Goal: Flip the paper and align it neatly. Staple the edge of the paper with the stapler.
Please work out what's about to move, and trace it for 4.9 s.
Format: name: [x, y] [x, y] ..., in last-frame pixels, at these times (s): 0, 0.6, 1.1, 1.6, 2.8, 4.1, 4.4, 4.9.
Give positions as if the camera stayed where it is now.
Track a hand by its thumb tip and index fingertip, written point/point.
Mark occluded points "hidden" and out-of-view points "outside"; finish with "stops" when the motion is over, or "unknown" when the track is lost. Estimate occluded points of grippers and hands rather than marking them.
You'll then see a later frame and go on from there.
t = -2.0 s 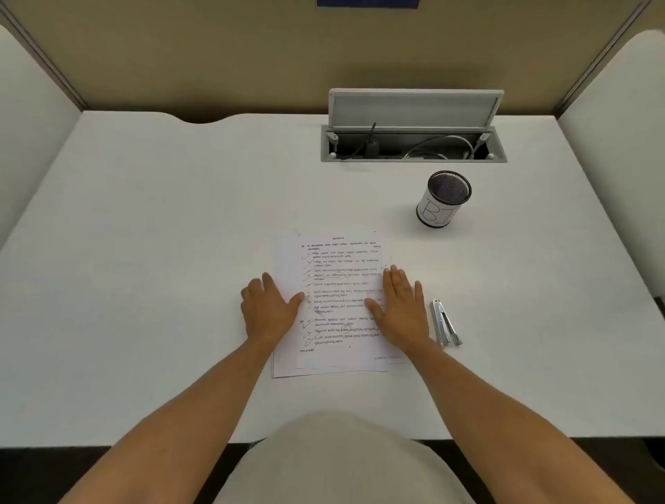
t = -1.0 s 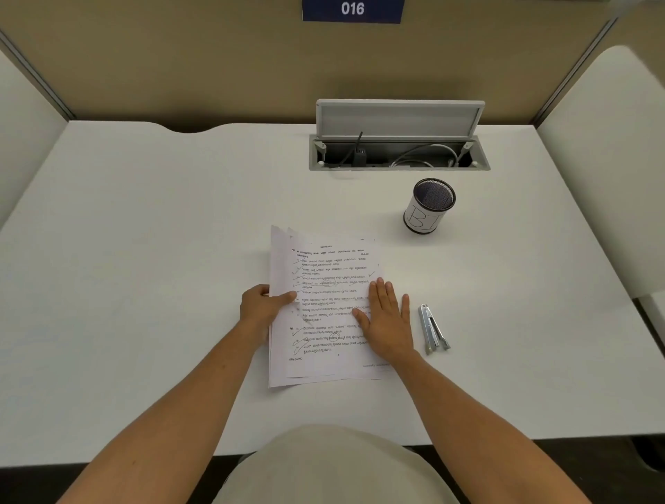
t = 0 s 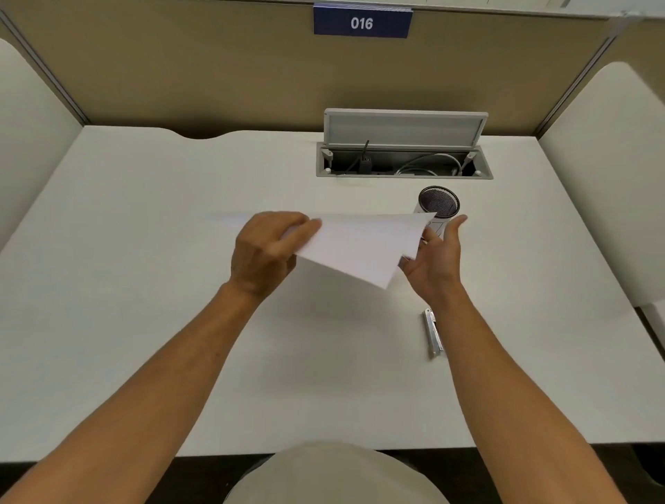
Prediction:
stack of white printed paper sheets: [343, 239] [322, 307] [319, 306] [317, 301] stops
small silver metal stapler: [432, 334] [432, 334] [434, 331] [436, 328] [395, 329] [395, 326] [395, 324] [404, 326]
left hand: [295, 228]/[308, 218] [274, 341]/[302, 327] [313, 359]/[312, 337] [354, 335]/[351, 320] [379, 339]/[378, 310] [381, 340]/[380, 305] stops
right hand: [458, 214]/[406, 219] [380, 307]/[385, 293] [417, 310]/[427, 298] [424, 329]/[434, 323] [393, 333]/[393, 330] [388, 331]/[387, 332] [386, 330]/[390, 324] [391, 318]/[402, 325]

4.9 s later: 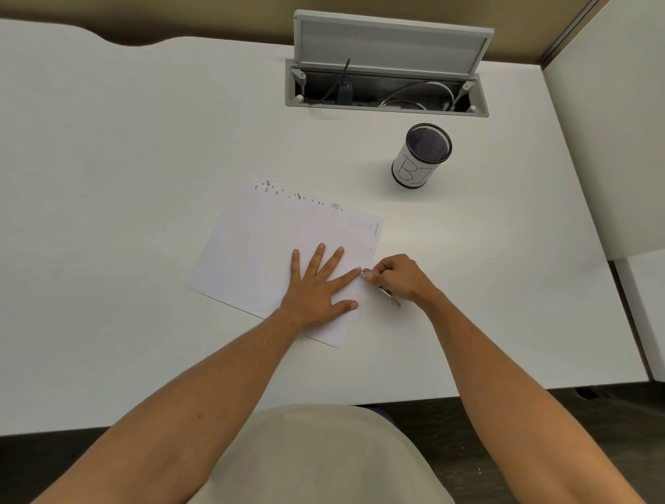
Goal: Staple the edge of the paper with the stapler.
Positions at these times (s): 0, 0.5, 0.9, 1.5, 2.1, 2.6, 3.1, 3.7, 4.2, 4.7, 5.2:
small silver metal stapler: [382, 288] [372, 291] [372, 291] [366, 291] [374, 291] [369, 289] [369, 289] [368, 292] [369, 291] [370, 292] [365, 290]
right hand: [368, 276]/[379, 283] [364, 291]/[365, 288] [362, 290]/[366, 289] [362, 295]/[358, 289] [371, 293]/[371, 289] [366, 290]/[367, 289] [367, 292]/[364, 289] stops

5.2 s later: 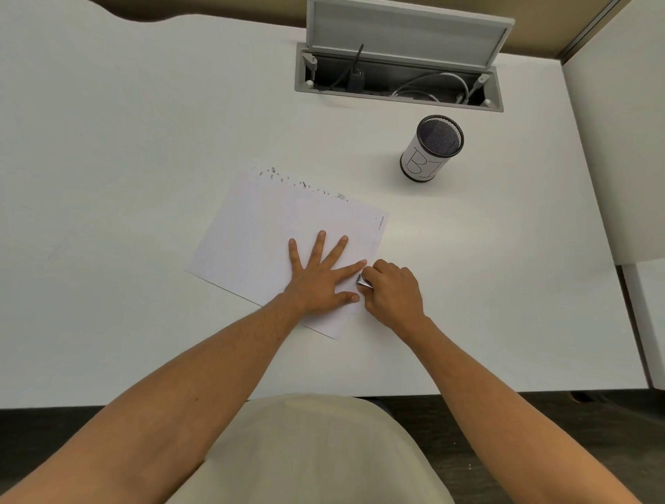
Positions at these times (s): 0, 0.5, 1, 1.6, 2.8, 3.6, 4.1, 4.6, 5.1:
right hand: [366, 288]/[370, 283] [366, 287]/[369, 281] [368, 284]/[369, 284] [371, 289]/[372, 292] [370, 289]/[365, 289] [369, 275]/[368, 276] [367, 270]/[367, 269] [373, 263]/[376, 269] [365, 285]/[366, 279]

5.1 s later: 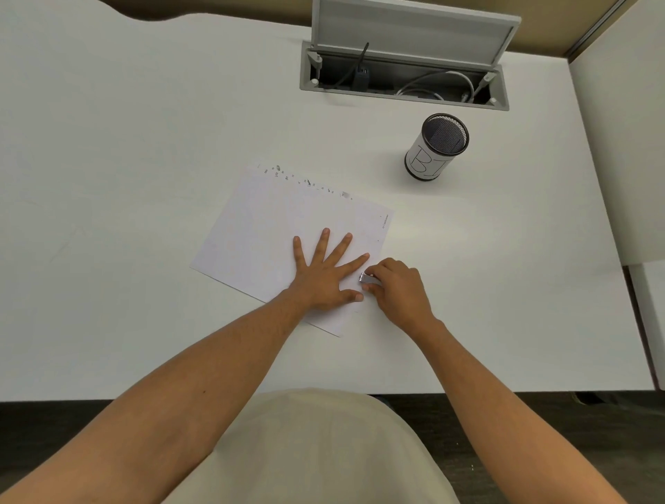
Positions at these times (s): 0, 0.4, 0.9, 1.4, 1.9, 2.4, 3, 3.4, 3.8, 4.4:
small silver metal stapler: [373, 281] [374, 283] [373, 288] [377, 287] [373, 287] [367, 293] [372, 276] [372, 277] [376, 280] [372, 270]
right hand: [369, 283]/[370, 277] [369, 284]/[370, 282] [369, 290]/[368, 290] [371, 288]/[370, 288] [367, 286]/[366, 289] [369, 296]/[366, 296] [373, 277]/[373, 278] [376, 270]/[374, 267] [370, 286]/[372, 271] [374, 270]/[371, 267]

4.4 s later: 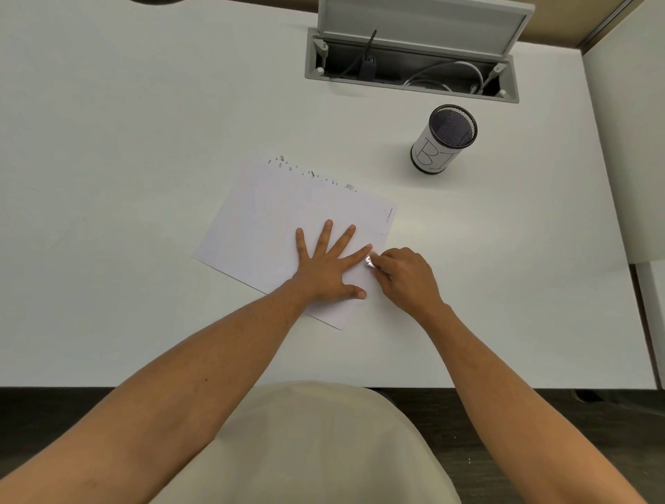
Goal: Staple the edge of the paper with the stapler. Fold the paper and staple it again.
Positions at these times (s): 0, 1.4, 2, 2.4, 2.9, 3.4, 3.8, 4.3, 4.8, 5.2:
stack of white printed paper sheets: [298, 235] [298, 235] [298, 235] [298, 235] [298, 235] [293, 247] [298, 249] [306, 249] [348, 211] [343, 210]
small silver metal stapler: [375, 264] [378, 269] [405, 266] [415, 273] [437, 296] [437, 296] [437, 296] [437, 296] [417, 275] [408, 265]
left hand: [368, 292]/[368, 242] [369, 292]/[368, 242] [368, 293]/[366, 242] [368, 286]/[364, 238] [372, 296]/[356, 234] [363, 307]/[352, 239] [362, 311]/[355, 245] [385, 294]/[358, 237] [343, 215]/[343, 221] [331, 207]/[320, 196]
right hand: [377, 264]/[374, 261] [377, 263]/[373, 260] [392, 263]/[394, 254] [396, 266]/[403, 255] [377, 283]/[384, 263] [368, 274]/[380, 261] [368, 271]/[365, 266] [376, 241]/[381, 238] [375, 191]/[378, 184] [399, 272]/[403, 262]

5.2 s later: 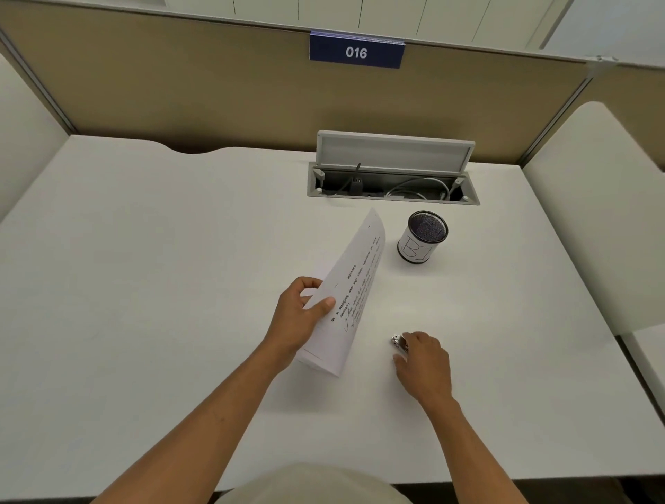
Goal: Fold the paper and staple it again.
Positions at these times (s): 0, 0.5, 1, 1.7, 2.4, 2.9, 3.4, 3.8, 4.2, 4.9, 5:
stack of white printed paper sheets: [344, 298] [345, 298] [347, 301] [346, 299] [339, 308] [337, 301] [333, 305] [331, 310] [330, 312] [335, 308] [334, 308]
small silver metal stapler: [405, 345] [390, 328] [372, 305] [373, 300] [367, 302] [364, 301] [362, 301] [363, 299] [364, 302] [372, 306] [375, 305]
left hand: [334, 296]/[325, 288] [338, 295]/[332, 283] [345, 294]/[343, 283] [350, 294]/[345, 284] [344, 303]/[341, 292] [344, 306]/[345, 286] [328, 276]/[339, 291] [333, 275]/[333, 296] [336, 275]/[332, 299] stops
right hand: [400, 354]/[402, 343] [380, 329]/[390, 320] [361, 307]/[365, 297] [362, 301]/[364, 291] [358, 307]/[358, 296] [352, 302]/[353, 292] [349, 304]/[349, 293] [350, 305]/[354, 287] [349, 307]/[355, 288] [357, 306]/[362, 290] [358, 304]/[363, 289]

